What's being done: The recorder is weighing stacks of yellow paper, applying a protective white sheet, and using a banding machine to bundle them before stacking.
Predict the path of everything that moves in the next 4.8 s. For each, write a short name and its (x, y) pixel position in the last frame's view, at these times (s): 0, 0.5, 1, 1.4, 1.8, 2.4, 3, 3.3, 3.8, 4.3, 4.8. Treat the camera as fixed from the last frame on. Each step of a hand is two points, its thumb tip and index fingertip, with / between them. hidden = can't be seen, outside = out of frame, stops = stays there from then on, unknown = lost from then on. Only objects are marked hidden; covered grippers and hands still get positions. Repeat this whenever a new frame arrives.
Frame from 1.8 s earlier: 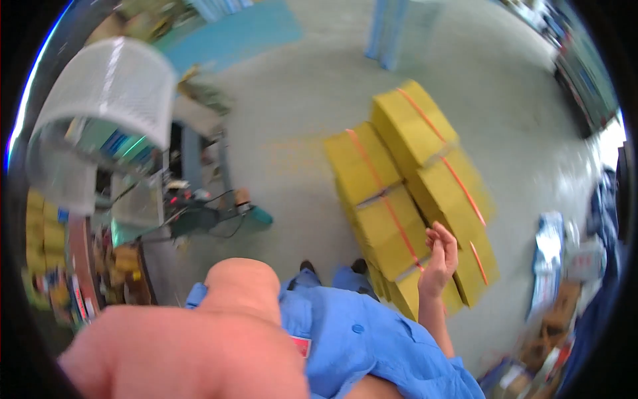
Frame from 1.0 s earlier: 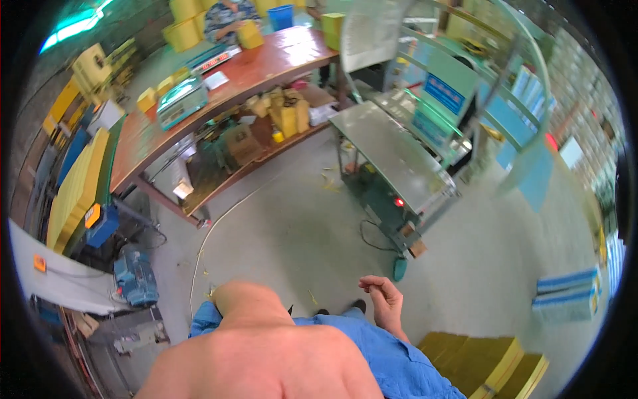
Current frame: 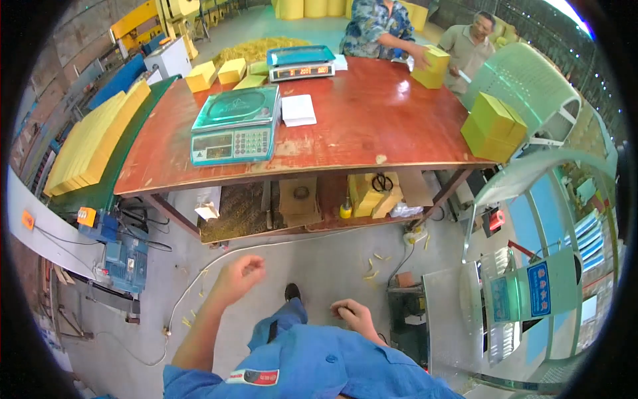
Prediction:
left hand: (265, 272)/(263, 260) (304, 134)/(309, 115) (297, 127)/(306, 113) (297, 122)/(300, 110) (298, 128)/(302, 113) (306, 113)/(298, 110) (304, 107)/(296, 112) stops
right hand: (341, 311)/(333, 309) (326, 229)/(319, 227) (358, 142)/(351, 143) (345, 134)/(338, 134) (307, 102)/(306, 94) (306, 99)/(301, 97) (310, 105)/(303, 104) stops

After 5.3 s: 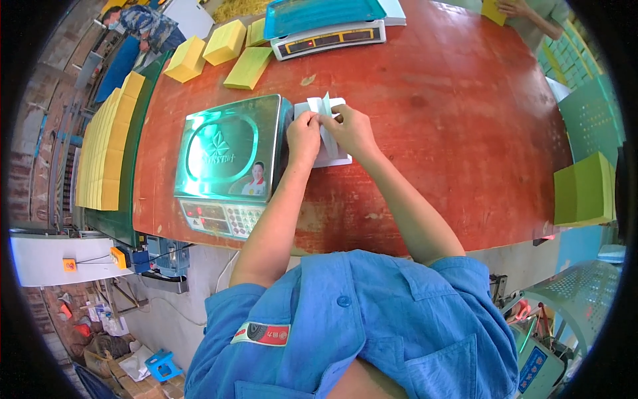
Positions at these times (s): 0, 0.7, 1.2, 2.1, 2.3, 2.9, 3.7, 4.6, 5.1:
yellow paper stack: (583, 195) (583, 195) (583, 195) (583, 195) (583, 195) (579, 198) (542, 223) (491, 189) (481, 190)
white paper sheet: (330, 133) (431, 173) (494, 237) (509, 232) (511, 233) (549, 226) (497, 274) (531, 212) (515, 212)
white paper sheet: (316, 110) (404, 156) (617, 194) (597, 180) (596, 180) (591, 176) (568, 229) (445, 158) (428, 171)
left hand: (319, 118)/(319, 119) (404, 143)/(410, 139) (608, 185)/(608, 182) (595, 162)/(595, 157) (593, 162)/(592, 157) (604, 171)/(599, 152) (578, 220)/(586, 211) (462, 149)/(470, 138) (443, 152)/(451, 147)
right hand: (327, 117)/(333, 112) (453, 174)/(450, 180) (505, 243)/(501, 245) (517, 238)/(513, 237) (518, 241)/(517, 238) (560, 231)/(559, 228) (509, 263)/(506, 264) (524, 223)/(522, 210) (514, 215)/(517, 198)

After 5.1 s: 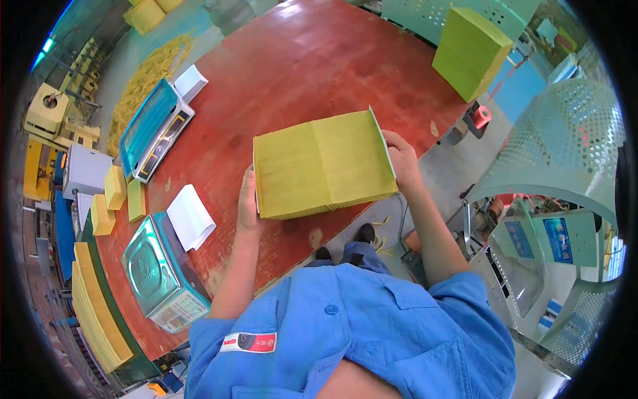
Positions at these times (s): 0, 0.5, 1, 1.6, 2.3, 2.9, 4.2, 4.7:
yellow paper stack: (323, 165) (325, 161) (323, 160) (316, 162) (318, 161) (401, 291) (507, 333) (526, 311)
left hand: (252, 173)/(265, 160) (255, 174)/(265, 159) (255, 174)/(266, 159) (257, 179)/(267, 164) (250, 172)/(267, 159) (321, 235)/(350, 236) (488, 302)/(489, 297) (518, 286)/(514, 274)
right hand: (385, 151)/(376, 134) (388, 139)/(375, 136) (383, 150)/(373, 142) (392, 145)/(374, 145) (383, 145)/(371, 136) (433, 282)/(428, 261) (513, 339)/(511, 323) (528, 320)/(527, 306)

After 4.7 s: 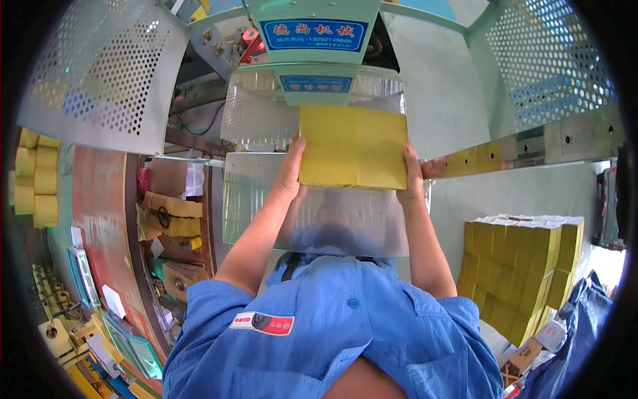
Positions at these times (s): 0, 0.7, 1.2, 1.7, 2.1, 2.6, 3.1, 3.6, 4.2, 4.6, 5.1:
yellow paper stack: (353, 148) (356, 148) (356, 146) (359, 144) (340, 178) (343, 187) (326, 215) (332, 210) (335, 252) (430, 325) (485, 344)
white paper sheet: hidden hidden hidden hidden (386, 167) (394, 176) (388, 198) (383, 217) (371, 267) hidden hidden
left hand: (304, 139)/(311, 128) (309, 142)/(314, 132) (317, 140)/(320, 135) (318, 137)/(324, 131) (303, 185)/(301, 181) (281, 164)/(299, 160) (268, 178)/(295, 177) (279, 177)/(294, 183) (305, 215)/(318, 216) (450, 306)/(447, 308) (506, 330)/(504, 322)
right hand: (408, 147)/(396, 133) (406, 148)/(394, 134) (404, 146)/(389, 142) (405, 147)/(411, 142) (387, 171)/(381, 165) (399, 181)/(394, 173) (382, 221)/(379, 221) (388, 213)/(383, 209) (377, 266)/(375, 258) (431, 333)/(431, 327) (473, 355)/(474, 349)

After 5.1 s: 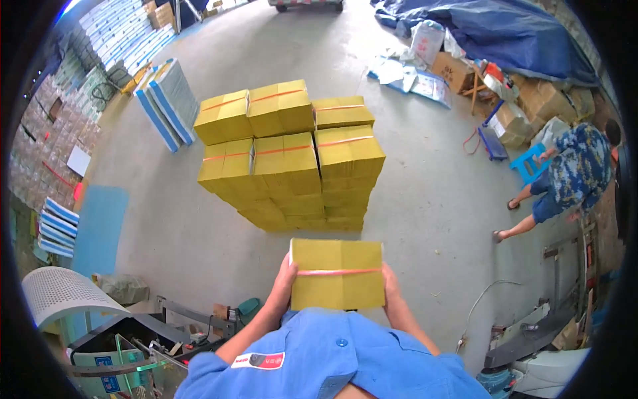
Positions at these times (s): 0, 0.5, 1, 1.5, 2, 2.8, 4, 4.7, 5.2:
yellow paper stack: (337, 274) (368, 122) (341, 102) (337, 103) (337, 103) hidden hidden hidden hidden
white paper sheet: (291, 254) (329, 112) (305, 97) hidden hidden hidden hidden hidden hidden
left hand: (295, 260)/(301, 246) (337, 104)/(337, 108) (332, 101)/(314, 96) (301, 183)/(287, 177) (286, 390)/(279, 392) outside unknown
right hand: (378, 264)/(369, 263) (405, 127)/(397, 128) (370, 102)/(366, 106) (365, 144)/(361, 147) (243, 341)/(243, 346) outside unknown

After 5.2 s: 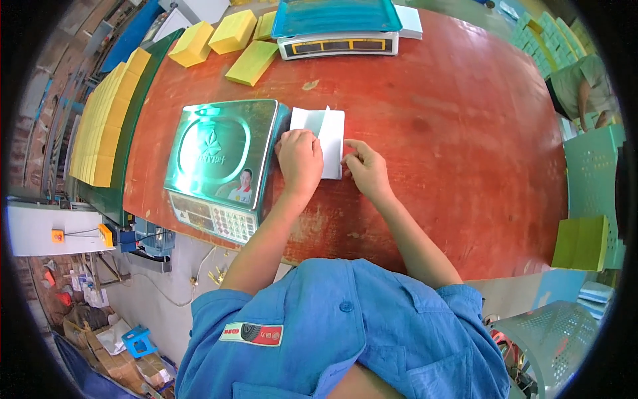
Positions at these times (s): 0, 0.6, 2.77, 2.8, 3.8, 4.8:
white paper sheet: (326, 143) (318, 133) (503, 260) (504, 262) (514, 260) (516, 262)
white paper sheet: hidden (330, 148) (555, 235) (571, 237) (602, 234) (601, 234)
left hand: (316, 140)/(312, 142) (322, 152)/(324, 129) (545, 231)/(550, 232) (564, 232)/(570, 232) (603, 226)/(596, 235) (600, 231)/(591, 237)
right hand: (351, 158)/(346, 145) (347, 161)/(342, 146) (498, 272)/(502, 268) (500, 274)/(503, 271) (507, 271)/(507, 270) (509, 271)/(509, 270)

